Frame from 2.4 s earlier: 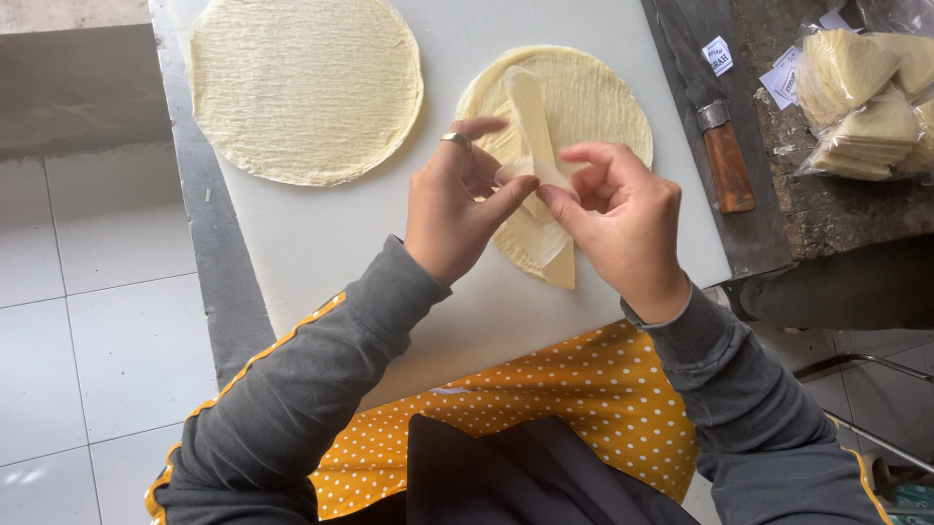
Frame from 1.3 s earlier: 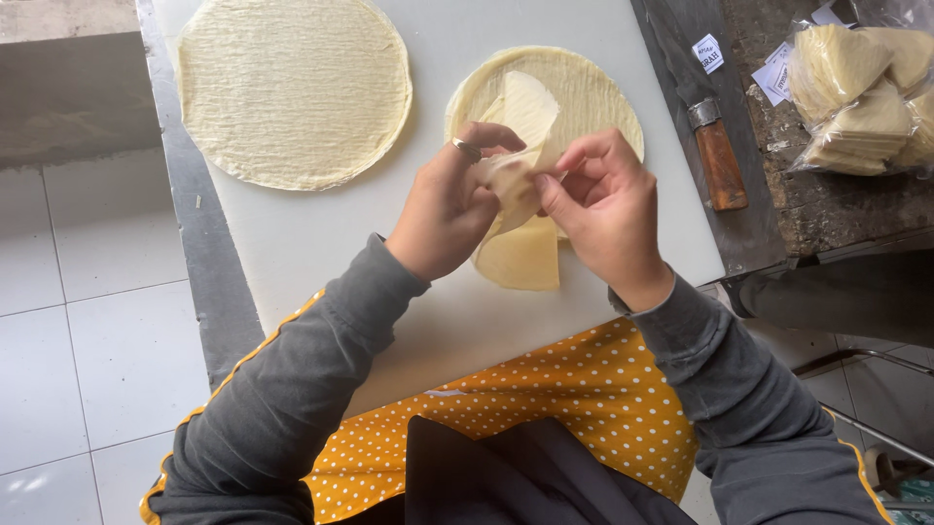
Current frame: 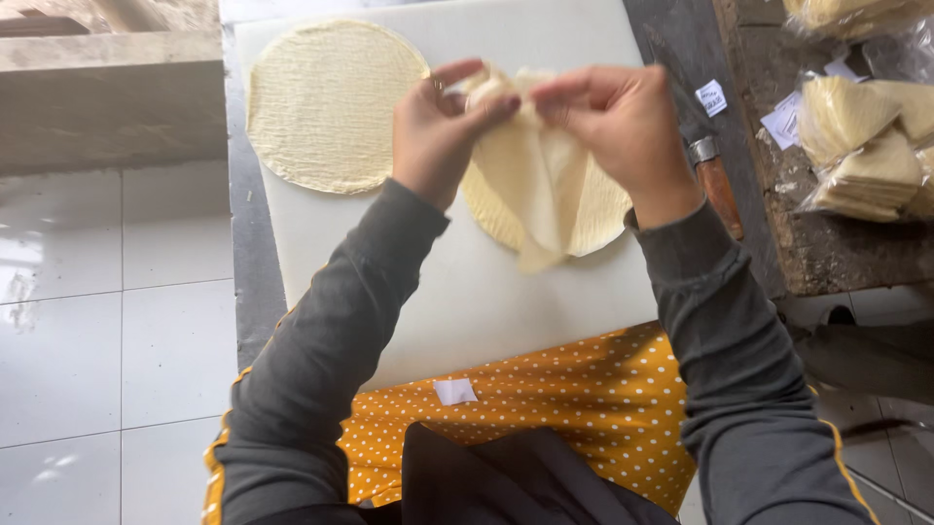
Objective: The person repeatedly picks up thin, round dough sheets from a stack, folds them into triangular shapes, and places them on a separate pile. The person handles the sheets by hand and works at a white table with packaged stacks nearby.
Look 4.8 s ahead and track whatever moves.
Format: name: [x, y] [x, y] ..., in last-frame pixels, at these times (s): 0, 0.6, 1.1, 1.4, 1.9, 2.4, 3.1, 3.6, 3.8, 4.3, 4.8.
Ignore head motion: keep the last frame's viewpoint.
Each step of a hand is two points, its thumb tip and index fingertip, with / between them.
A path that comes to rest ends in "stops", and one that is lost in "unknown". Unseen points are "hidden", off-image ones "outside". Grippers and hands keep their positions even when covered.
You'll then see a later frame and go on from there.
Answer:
thin round dough sheet: [543, 168] [489, 112] [535, 140] [602, 115] [583, 98] [549, 108] [556, 29] [570, 66] [563, 47] [559, 90] [569, 42]
thin round dough sheet: [522, 168] [479, 112] [522, 138] [591, 113] [544, 101] [531, 115] [514, 58] [514, 75] [493, 62] [520, 94] [508, 51]
left hand: [507, 105]/[480, 68] [447, 62]/[432, 34] outside [607, 24]/[615, 16] outside [591, 8]/outside outside outside outside outside outside
right hand: [539, 104]/[538, 92] [482, 76]/[486, 63] [585, 32]/outside [629, 37]/[636, 36] outside outside outside outside/[590, 14] outside/[597, 15] outside/[579, 1] outside

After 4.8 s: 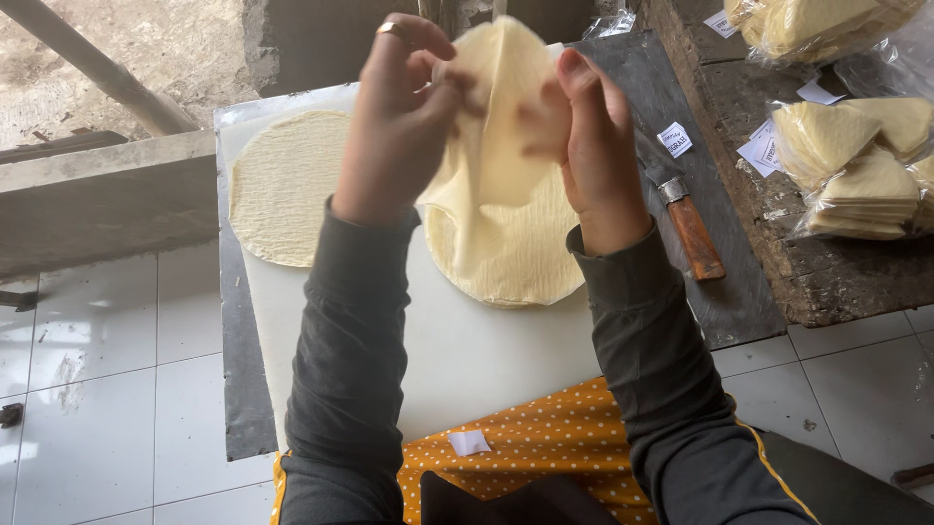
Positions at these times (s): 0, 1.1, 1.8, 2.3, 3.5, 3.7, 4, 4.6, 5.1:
thin round dough sheet: [518, 131] [499, 159] [497, 162] [506, 142] [527, 111] [528, 111] [529, 157] [667, 308] [599, 293]
thin round dough sheet: [464, 146] [461, 188] [463, 176] [473, 177] [397, 114] [367, 122] [321, 159] [358, 244] [329, 250]
left hand: [460, 72]/[450, 49] [501, 83]/[480, 69] [472, 51]/[478, 50] [491, 67]/[475, 58] [332, 9]/outside [279, 35]/[281, 27] [214, 107]/[217, 104] [354, 171]/[317, 158] [483, 250]/[486, 241]
right hand: [560, 60]/[541, 82] [520, 68]/[513, 79] [520, 73]/[509, 71] [514, 72]/[508, 72] [588, 42]/[565, 51] [600, 45]/[576, 53] [620, 81]/[599, 83] [719, 207]/[697, 192] [631, 228]/[624, 215]

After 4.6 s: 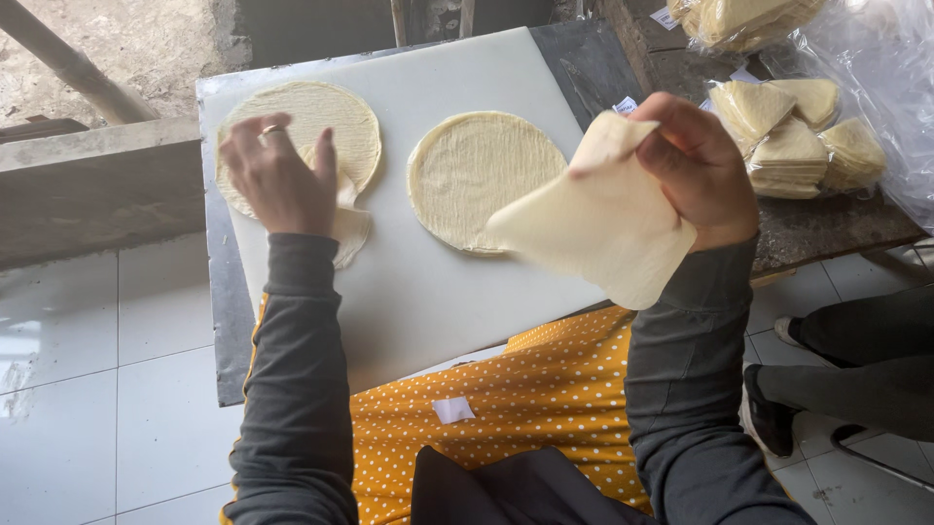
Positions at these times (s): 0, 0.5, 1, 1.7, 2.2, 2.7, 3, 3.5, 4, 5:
thin round dough sheet: [601, 216] [549, 210] [519, 219] [494, 185] [493, 183] [486, 192] [486, 189] [486, 189] [486, 189] hidden
thin round dough sheet: [339, 211] [312, 212] [312, 212] [312, 212] [312, 212] [299, 231] [341, 214] [374, 158] [456, 148] [483, 175]
left hand: [334, 144]/[300, 130] [453, 201]/[456, 196] [432, 146]/[423, 144] [424, 154]/[401, 108] [491, 203]/[474, 149] [389, 183]/[332, 162] [345, 180]/[294, 175] [343, 157]/[334, 142] [401, 170]/[390, 124] [428, 221]/[433, 214]
right hand: [642, 147]/[626, 139] [577, 173]/[572, 165] [561, 146]/[562, 142] [540, 144]/[542, 121] [485, 194]/[494, 137] [481, 207]/[496, 152] [469, 210]/[475, 151] [435, 201]/[438, 122] [528, 142]/[528, 147] [531, 230]/[528, 224]

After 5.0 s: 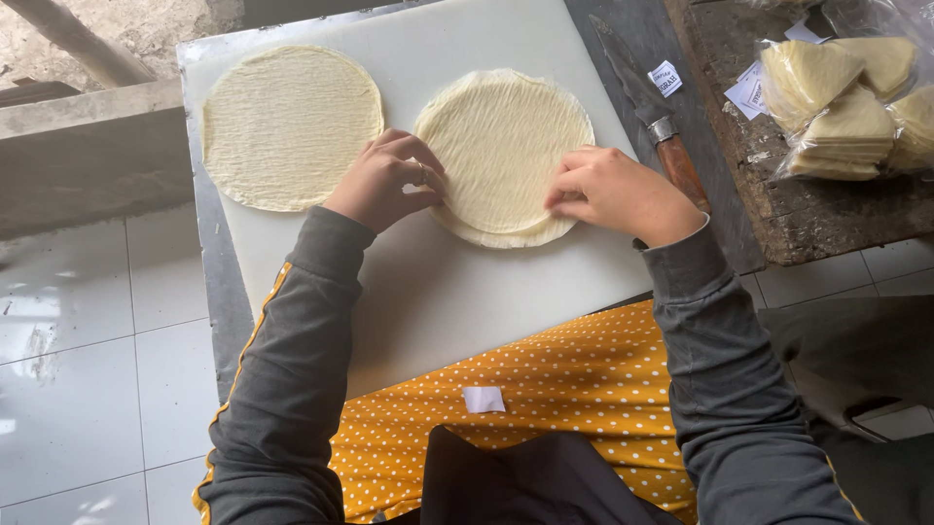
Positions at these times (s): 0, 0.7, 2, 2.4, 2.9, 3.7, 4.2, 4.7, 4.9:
thin round dough sheet: hidden hidden hidden [307, 126] [292, 122] [299, 121] [330, 118] [334, 133] [342, 130]
thin stack of yellow round dough sheets: [293, 127] [293, 127] [293, 127] [261, 138] [235, 129] [257, 125] [270, 133] [284, 137] [296, 140]
left hand: [436, 200]/[442, 191] [436, 215]/[436, 205] [370, 138]/[369, 143] [386, 150]/[374, 149] [360, 122]/[351, 122] [353, 108]/[340, 112] [322, 121]/[336, 101] [320, 113]/[321, 87] [337, 115]/[324, 95]
right hand: [554, 210]/[550, 203] [562, 231]/[559, 224] [431, 112]/[429, 110] [378, 96]/[379, 98] [368, 110]/[361, 115] [376, 115]/[360, 102] [376, 109]/[356, 84] [376, 117]/[366, 86] [368, 112]/[359, 87]

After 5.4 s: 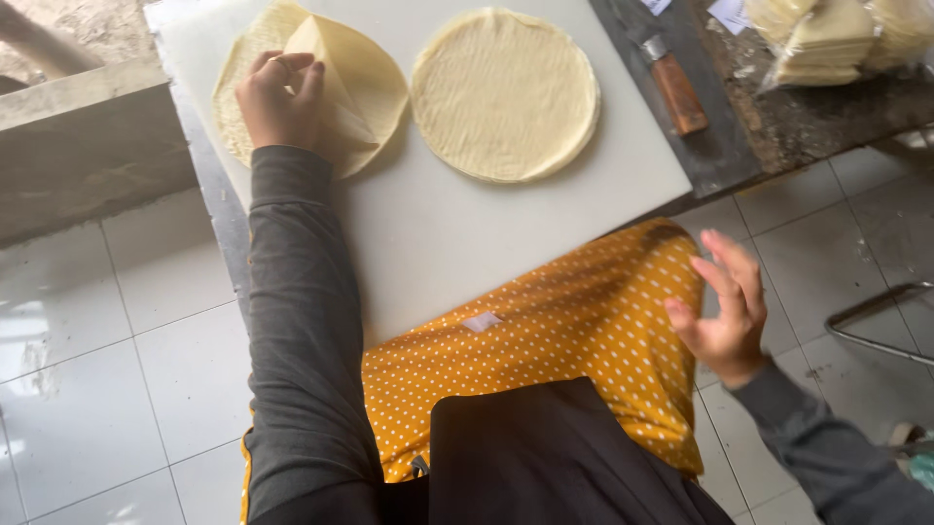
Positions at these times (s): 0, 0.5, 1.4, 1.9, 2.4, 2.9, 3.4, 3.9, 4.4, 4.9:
thin round dough sheet: [314, 88] [315, 84] [294, 80] [284, 95] [284, 85] [291, 96] [285, 94] [264, 85] [422, 325] [494, 369]
thin stack of yellow round dough sheets: [318, 93] [315, 95] [289, 92] [284, 95] [292, 82] [297, 93] [300, 93] [283, 83] [430, 324] [511, 383]
left hand: [316, 64]/[307, 57] [307, 74]/[306, 70] [298, 59]/[278, 64] [301, 39]/[278, 32] [251, 39]/[256, 23] [262, 31]/[248, 32] [286, 33]/[256, 32] [245, 10]/[231, 8] [393, 243]/[380, 240] [502, 347]/[463, 322]
right hand: [668, 297]/[697, 260] [624, 411]/[647, 367] [307, 52]/outside [298, 45]/[294, 18] [308, 8]/[313, 5] [316, 27]/[304, 2] [289, 18]/[304, 11] [266, 19]/[277, 8] [408, 254]/[411, 209] [496, 325]/[502, 311]

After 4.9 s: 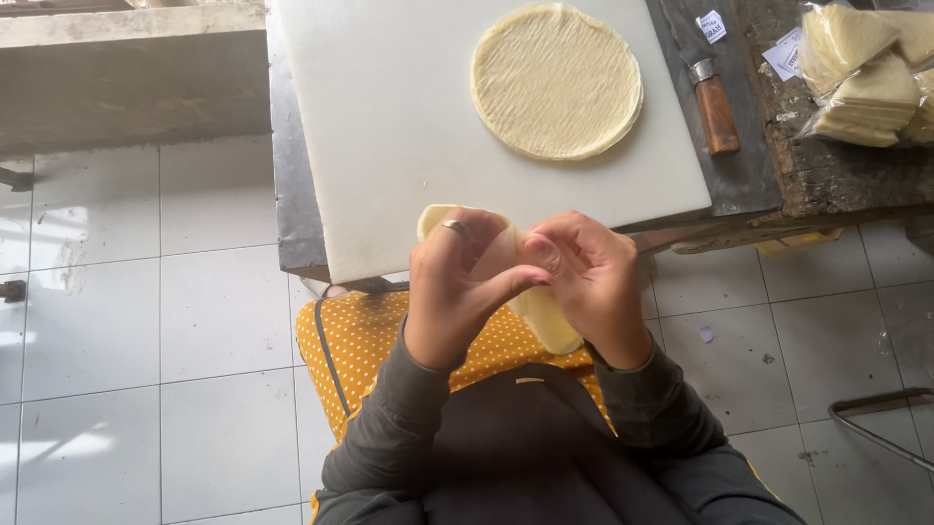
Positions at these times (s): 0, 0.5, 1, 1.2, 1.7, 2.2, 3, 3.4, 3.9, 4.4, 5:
thin round dough sheet: [518, 284] [518, 271] [524, 296] [527, 292] [531, 310] [549, 318] [541, 319] [518, 292] [519, 292] [512, 285] [369, 334]
thin stack of yellow round dough sheets: [533, 292] [537, 272] [550, 292] [559, 288] [556, 303] [560, 311] [560, 313] [577, 288] [583, 284] [668, 280] [789, 186]
left hand: [531, 261]/[501, 234] [504, 257]/[496, 239] [527, 248]/[513, 245] [514, 238]/[502, 236] [543, 265]/[524, 253] [545, 294]/[544, 280] [535, 301]/[540, 290] [517, 281]/[487, 252] [526, 286]/[524, 276] [478, 283]/[479, 278] [366, 344]/[369, 333]
right hand: [530, 243]/[535, 241] [569, 238]/[557, 222] [558, 255]/[557, 254] [578, 245]/[575, 248] [582, 261]/[576, 250] [549, 302]/[559, 266] [565, 279]/[575, 269] [612, 267]/[612, 251] [623, 273]/[633, 261] [752, 259]/[763, 257] [780, 225]/[799, 214]

